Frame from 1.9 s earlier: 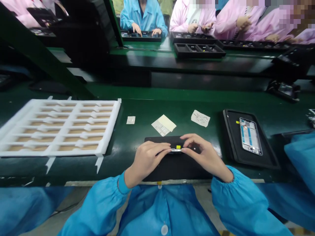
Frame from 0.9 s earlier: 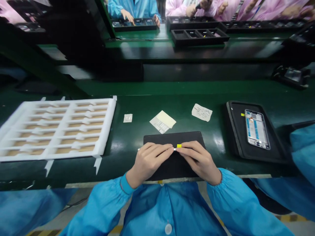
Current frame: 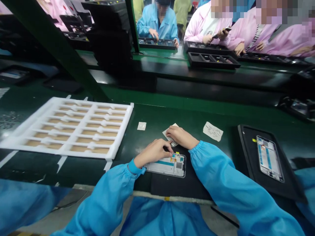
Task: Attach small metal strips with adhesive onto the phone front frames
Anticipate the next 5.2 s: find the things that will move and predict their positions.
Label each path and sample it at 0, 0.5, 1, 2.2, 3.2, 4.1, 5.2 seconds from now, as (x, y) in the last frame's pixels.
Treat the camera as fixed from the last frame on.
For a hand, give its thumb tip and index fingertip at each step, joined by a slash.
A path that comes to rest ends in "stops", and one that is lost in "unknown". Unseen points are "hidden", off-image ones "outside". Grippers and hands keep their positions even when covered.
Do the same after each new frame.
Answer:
phone front frame with yellow tab: (166, 165) (165, 165) (165, 164) (172, 175) (172, 173) (174, 172) (173, 176)
left hand: (173, 155)/(173, 155) (172, 156)/(173, 155) (171, 155)/(172, 155) (165, 176)/(172, 172) (164, 175)/(170, 172) (164, 174)/(171, 172) (165, 180)/(172, 177)
right hand: (169, 135)/(167, 138) (167, 135)/(168, 137) (202, 163)/(201, 165) (190, 180)/(187, 179) (195, 175)/(197, 173) (202, 168)/(203, 172) (186, 176)/(184, 179)

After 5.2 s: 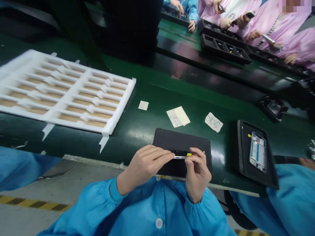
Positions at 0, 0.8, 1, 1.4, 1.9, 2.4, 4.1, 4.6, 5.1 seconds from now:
phone front frame with yellow tab: (175, 157) (175, 157) (175, 158) (173, 157) (177, 150) (176, 150) outside (38, 92) (38, 92)
phone front frame with yellow tab: (258, 152) (258, 152) (258, 152) (258, 152) (258, 152) (258, 152) hidden (258, 148) (264, 149)
left hand: (167, 159)/(174, 157) (166, 160)/(173, 157) (166, 160)/(173, 157) (166, 158)/(173, 156) (167, 152)/(179, 151) (167, 151)/(180, 151) (1, 78)/(2, 86) unknown
right hand: (187, 158)/(185, 160) (180, 160)/(179, 159) (181, 162)/(178, 160) (180, 164)/(176, 159) (196, 163)/(195, 161) (206, 165)/(206, 163) unknown

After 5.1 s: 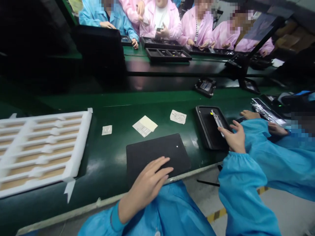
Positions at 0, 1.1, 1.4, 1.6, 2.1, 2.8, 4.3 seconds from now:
phone front frame with yellow tab: (219, 124) (149, 182) (146, 184) (147, 166) (147, 158) (147, 158) (149, 159)
shallow black plastic tray: (214, 128) (166, 96) (119, 94) stops
left hand: (166, 177)/(174, 169) (143, 177)/(149, 175) (140, 179)/(146, 176) (144, 161)/(147, 164) (151, 148)/(151, 149) (151, 148)/(151, 151) (148, 161)/(151, 159)
right hand: (218, 128)/(232, 120) (179, 112)/(182, 109) (149, 108)/(147, 107) (142, 123)/(141, 126) (143, 128)/(143, 131) (143, 116)/(144, 119) (164, 154)/(166, 153)

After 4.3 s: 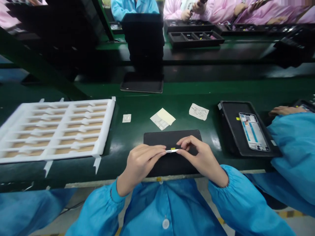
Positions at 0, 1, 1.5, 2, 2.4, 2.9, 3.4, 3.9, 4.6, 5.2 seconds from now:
phone front frame with yellow tab: (163, 151) (163, 149) (158, 150) (157, 150) (157, 151) (157, 150) (158, 151) (157, 154) (150, 159) (149, 159)
left hand: (162, 153)/(165, 152) (160, 154)/(167, 150) (160, 143)/(165, 142) (161, 138)/(164, 139) (161, 137)/(164, 139) (160, 138)/(163, 139) (159, 144)/(164, 144) (154, 159)/(158, 149) (148, 161)/(153, 157) (148, 161)/(153, 157)
right hand: (178, 149)/(181, 148) (181, 152)/(169, 150) (177, 137)/(171, 134) (151, 121)/(151, 125) (155, 123)/(153, 125) (158, 109)/(157, 111) (182, 142)/(185, 141) (172, 153)/(169, 152) (160, 158)/(155, 157) (164, 162)/(152, 159)

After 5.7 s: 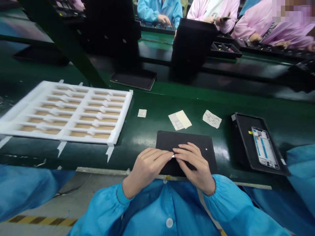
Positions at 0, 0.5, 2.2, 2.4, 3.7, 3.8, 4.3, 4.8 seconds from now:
phone front frame with yellow tab: (171, 156) (157, 155) hidden hidden hidden hidden hidden hidden
phone front frame with yellow tab: (265, 148) (265, 148) (263, 142) (261, 143) (188, 158) (187, 158) (181, 152) (182, 148)
shallow black plastic tray: (259, 144) (259, 144) (259, 144) (259, 144) (248, 112) (226, 91) (172, 73) (172, 73)
left hand: (167, 158)/(172, 155) (148, 154)/(155, 152) unknown
right hand: (180, 158)/(174, 158) (212, 154)/(210, 151) (258, 146)/(266, 141) (254, 145)/(274, 143) (247, 125)/(249, 123) (231, 104)/(232, 103) (184, 107)/(181, 107) (186, 100)/(184, 95)

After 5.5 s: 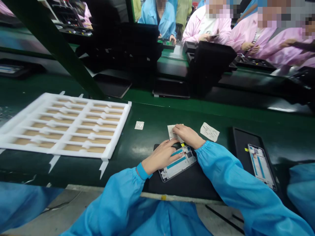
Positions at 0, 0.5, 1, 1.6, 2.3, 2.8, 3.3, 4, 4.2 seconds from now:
phone front frame with yellow tab: (177, 163) (177, 164) (177, 165) (176, 164) (182, 170) (183, 173) (183, 169) (172, 162) (170, 162)
left hand: (184, 156)/(176, 158) (184, 156)/(176, 159) (183, 161)/(174, 160) (181, 169)/(182, 161) (185, 173)/(185, 172) (187, 173)/(184, 173) (179, 174)/(187, 172) (178, 153)/(181, 153) (176, 152)/(178, 153)
right hand: (176, 132)/(174, 135) (176, 130)/(176, 132) (185, 135)/(187, 135) (187, 166)/(187, 166) (198, 172)/(198, 174) (198, 176)/(192, 175) (199, 176)/(189, 171) (180, 132)/(178, 133) (169, 128)/(168, 131)

